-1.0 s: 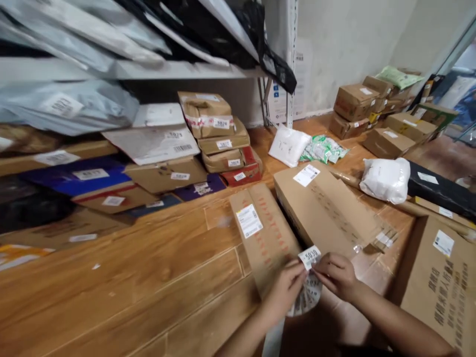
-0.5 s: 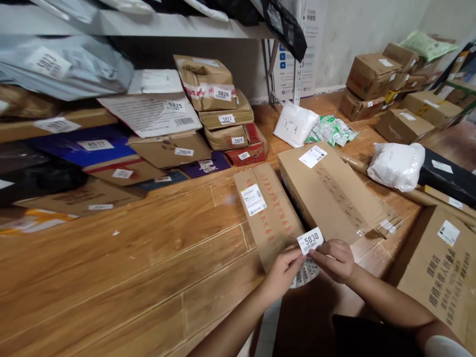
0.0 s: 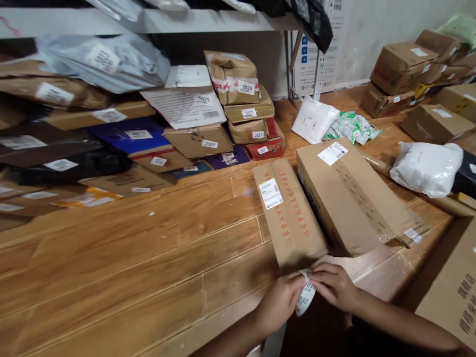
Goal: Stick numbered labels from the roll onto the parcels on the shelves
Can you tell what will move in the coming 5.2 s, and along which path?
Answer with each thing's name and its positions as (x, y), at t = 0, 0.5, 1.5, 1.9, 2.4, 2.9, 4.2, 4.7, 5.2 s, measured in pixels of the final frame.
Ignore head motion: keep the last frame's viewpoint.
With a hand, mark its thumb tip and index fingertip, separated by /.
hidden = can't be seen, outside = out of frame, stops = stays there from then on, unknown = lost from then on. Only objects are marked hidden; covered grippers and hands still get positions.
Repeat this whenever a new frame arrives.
strip of numbered labels: (303, 297) (282, 301) (262, 309) (286, 323) (316, 281) (320, 281) (321, 305) (306, 287) hidden
label 5030: (306, 278) (312, 278) (317, 265) hidden hidden hidden hidden hidden hidden
label 5031: hidden hidden hidden hidden (310, 259) (319, 278) (325, 286) (366, 256) (370, 257)
left hand: (304, 284)/(310, 294) (274, 304)/(263, 316) (304, 308)/(304, 304) (297, 267)/(294, 273) (312, 268)/(302, 239) (322, 284)/(306, 280) (322, 285)/(317, 300) (319, 312)/(310, 319) unknown
right hand: (313, 283)/(304, 282) (316, 280)/(316, 288) (316, 265)/(321, 268) (306, 284)/(304, 276) (316, 266)/(316, 268) (325, 259)/(331, 266) (327, 286)/(326, 288) (368, 255)/(369, 258) (365, 250)/(371, 252)

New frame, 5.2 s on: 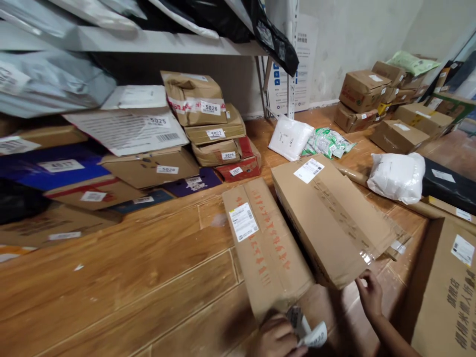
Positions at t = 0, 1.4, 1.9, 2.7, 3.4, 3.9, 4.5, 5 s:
label 5032: hidden hidden hidden hidden (456, 259) (405, 249) hidden hidden

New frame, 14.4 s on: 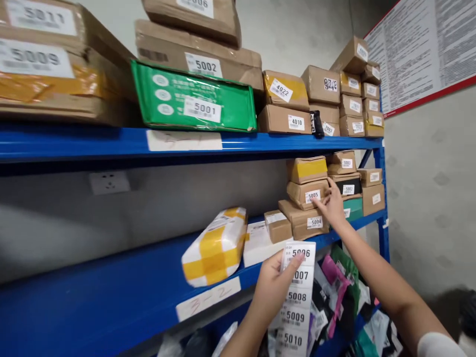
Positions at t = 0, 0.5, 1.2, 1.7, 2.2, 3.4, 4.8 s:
strip of numbered labels: (296, 299) (324, 251) (329, 249) (314, 283) (289, 313) (278, 279) (275, 263)
label 5006: (300, 254) (315, 209) (310, 170) stops
label 5007: (298, 276) (314, 226) (320, 216) (305, 264) (281, 264) (266, 255) (266, 255)
label 5008: (296, 297) (320, 237) (325, 227) (311, 272) (285, 283) (280, 263) (273, 233)
label 5009: (295, 318) (324, 251) (327, 238) (316, 289) (290, 302) (277, 280) hidden
left hand: (308, 254)/(300, 268) (317, 206)/(316, 213) (318, 219)/(317, 227) (306, 265)/(306, 268) (283, 297)/(276, 315) unknown
right hand: (313, 196)/(319, 187) (318, 208)/(315, 206) (312, 167)/(311, 160) (306, 259)/(303, 260) (283, 254)/(283, 259) (284, 262)/(284, 260) (281, 230)/(278, 231)

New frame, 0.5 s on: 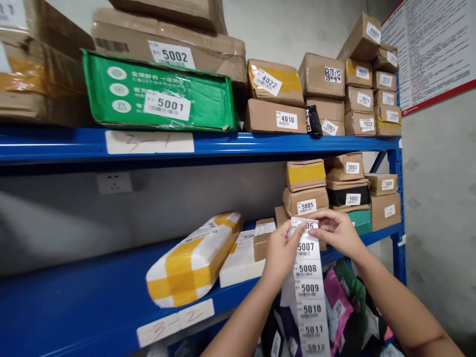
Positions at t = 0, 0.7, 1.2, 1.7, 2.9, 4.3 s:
strip of numbered labels: (309, 290) (317, 287) (294, 335) outside (247, 322) (255, 291)
label 5006: (306, 227) (307, 176) stops
label 5007: (306, 248) (314, 235) (290, 297) (262, 293) (244, 280) (244, 280)
label 5008: (307, 269) (315, 254) (292, 316) (258, 326) (254, 298) (257, 252)
label 5009: (309, 290) (317, 270) (295, 346) outside (246, 323) hidden
left hand: (307, 225)/(307, 232) (306, 243)/(307, 252) (287, 304)/(290, 303) (250, 351)/outside unknown
right hand: (307, 229)/(306, 224) (309, 173)/(308, 165) (286, 298)/(283, 298) (260, 285)/(261, 291) (260, 297)/(260, 294) (266, 249)/(263, 250)

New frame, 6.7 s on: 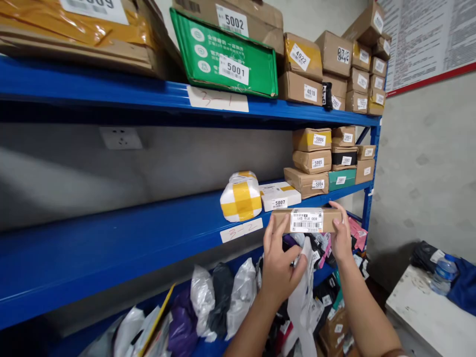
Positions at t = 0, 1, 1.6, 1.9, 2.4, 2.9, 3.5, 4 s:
strip of numbered labels: (302, 293) (293, 325) (276, 299) (269, 298) (240, 299) outside outside (292, 343)
small narrow cardboard box: (306, 220) (330, 235) (286, 190) stops
label 5009: hidden hidden (266, 252) (257, 248) (237, 230) (251, 204) (247, 202) (247, 202)
left hand: (297, 251)/(298, 261) (284, 270)/(281, 289) (244, 240)/(251, 237) (242, 250)/(235, 228) (233, 230)/(232, 246) (243, 340)/outside (256, 348)/(252, 332) (277, 286)/(272, 275)
right hand: (335, 218)/(329, 205) (317, 254)/(322, 235) (263, 231)/(259, 218) (258, 247)/(257, 236) (239, 226)/(242, 227) (255, 206)/(262, 195) outside (278, 323)/(280, 327)

